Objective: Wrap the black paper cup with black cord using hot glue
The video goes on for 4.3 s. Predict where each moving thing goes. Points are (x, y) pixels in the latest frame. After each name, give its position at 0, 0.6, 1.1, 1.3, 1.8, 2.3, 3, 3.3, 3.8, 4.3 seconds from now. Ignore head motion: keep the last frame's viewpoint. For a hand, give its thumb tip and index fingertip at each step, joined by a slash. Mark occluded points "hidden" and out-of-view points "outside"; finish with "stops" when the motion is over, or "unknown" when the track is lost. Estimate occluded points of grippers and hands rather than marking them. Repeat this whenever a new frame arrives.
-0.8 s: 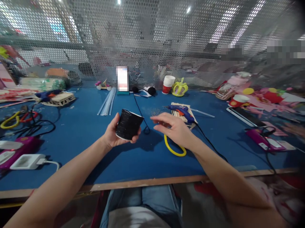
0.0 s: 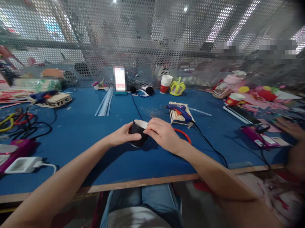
black cord-wrapped paper cup: (139, 133) (152, 123) stops
long white ribbon strip: (142, 94) (142, 94) (141, 90) (141, 88) (138, 122) (140, 140) stops
bunched white ribbon: (143, 89) (143, 89) (143, 89) (143, 89) (143, 89) (143, 89) (145, 88) (146, 87) (143, 72) (126, 105)
left hand: (141, 134)/(144, 127) (140, 99)/(142, 96) unknown
right hand: (145, 129)/(149, 133) (156, 123)/(155, 121) (157, 123)/(157, 123) (157, 122)/(157, 122) (146, 138)/(148, 117) (150, 134)/(148, 127) (153, 132)/(151, 127) (154, 130)/(152, 125) stops

